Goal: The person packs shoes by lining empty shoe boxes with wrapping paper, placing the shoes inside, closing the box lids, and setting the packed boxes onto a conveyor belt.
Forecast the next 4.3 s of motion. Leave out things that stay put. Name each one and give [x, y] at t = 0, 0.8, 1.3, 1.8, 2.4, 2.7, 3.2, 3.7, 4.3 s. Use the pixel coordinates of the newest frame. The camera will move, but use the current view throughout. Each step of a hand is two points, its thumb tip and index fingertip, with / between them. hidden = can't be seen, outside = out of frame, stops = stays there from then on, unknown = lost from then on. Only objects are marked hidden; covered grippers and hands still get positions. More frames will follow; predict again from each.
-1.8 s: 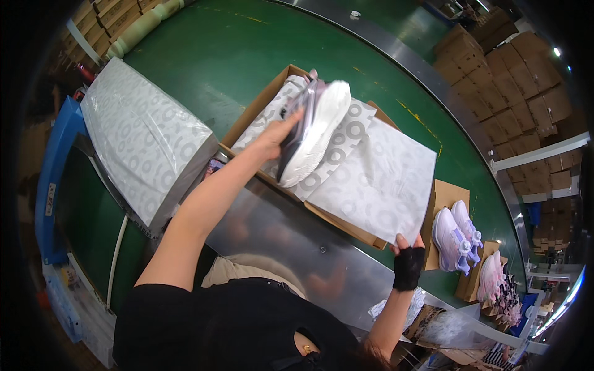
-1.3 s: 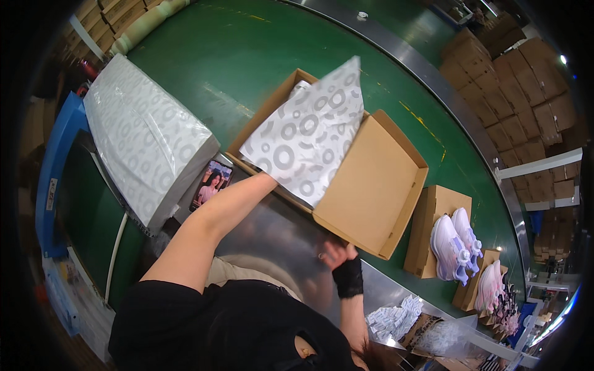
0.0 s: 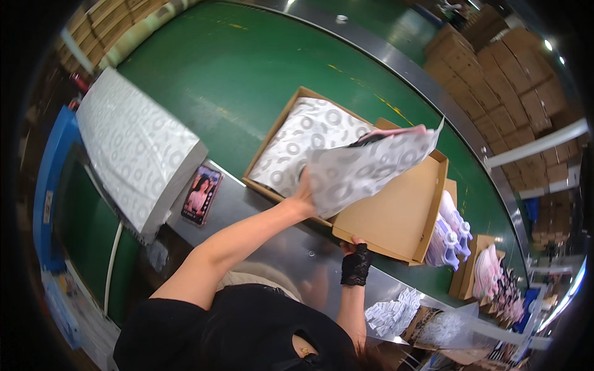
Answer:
black and pink sneaker: [385, 137] [356, 166] [350, 174] [314, 122] hidden hidden hidden hidden hidden
brown cardboard shoe box: [348, 176] [357, 174] [351, 171] [353, 171] [341, 155] [336, 158] [255, 210] [115, 360] [115, 360]
patterned wrapping paper sheet: [343, 162] [350, 205] [340, 219] [349, 166] hidden hidden hidden hidden hidden
white and lavender sneaker: [442, 241] [442, 241] [442, 241] [442, 241] [442, 241] [442, 241] [442, 241] [425, 215] [360, 293]
white and lavender sneaker: [455, 223] [455, 223] [455, 223] [455, 223] [455, 223] [455, 223] [455, 223] [446, 202] [393, 251]
left hand: [356, 194]/[359, 168] [314, 208]/[296, 165] [301, 219]/[288, 177] [299, 151]/[293, 146] [293, 160]/[284, 152] [289, 156]/[285, 158] [182, 156]/[206, 150] [85, 255]/[100, 247] [360, 260]/[358, 239]
right hand: [357, 239]/[361, 234] [348, 240]/[353, 234] [342, 242]/[348, 236] [346, 238]/[352, 231] [346, 216]/[345, 199] [347, 216]/[344, 196] [401, 231]/[416, 214] [435, 248]/[446, 233] [375, 290]/[394, 275]

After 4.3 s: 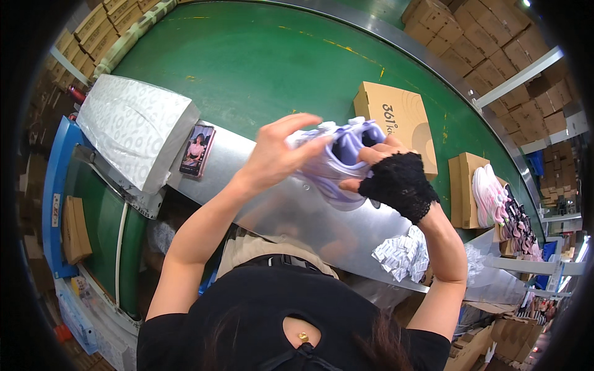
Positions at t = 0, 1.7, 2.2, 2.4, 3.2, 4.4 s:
white and lavender sneaker: [327, 169] [282, 213] stops
white and lavender sneaker: [360, 141] [307, 194] stops
brown cardboard shoe box: [397, 125] [368, 139] [361, 139] stops
patterned wrapping paper sheet: [133, 125] [133, 125] [133, 125] [133, 125] [133, 123] [369, 126]
small white packet: hidden hidden hidden [385, 199] [307, 100] hidden
left hand: [320, 139]/[316, 124] [301, 157]/[291, 147] [224, 165]/[223, 159] [170, 147]/[170, 144] [113, 129]/[112, 132] [261, 99]/[248, 78]
right hand: [353, 184]/[368, 164] [408, 229]/[411, 226] [380, 239]/[382, 240] [383, 205]/[387, 204] [299, 172]/[305, 155] [455, 223]/[457, 226]

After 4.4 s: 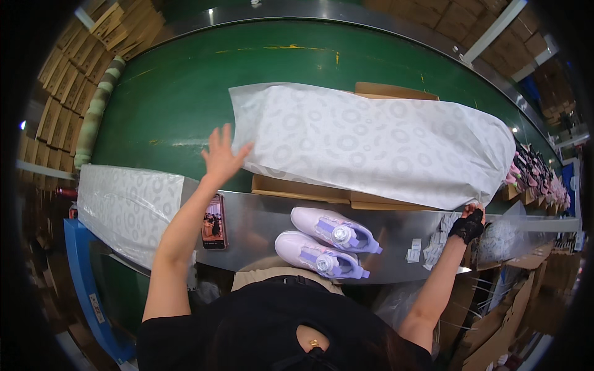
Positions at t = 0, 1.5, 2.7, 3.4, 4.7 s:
white and lavender sneaker: [334, 230] [334, 230] [272, 133] hidden hidden
brown cardboard shoe box: [351, 190] [351, 190] [351, 190] [299, 138] [112, 246]
patterned wrapping paper sheet: [371, 144] [331, 135] [335, 142] hidden hidden
left hand: [251, 149]/[229, 130] [287, 145]/[285, 130] [260, 151]/[261, 143] [255, 155]/[254, 160] [109, 290]/[116, 269]
right hand: [477, 203]/[480, 203] [369, 180]/[382, 159] [326, 236]/[320, 232] [330, 194]/[325, 174] [337, 218]/[340, 202]

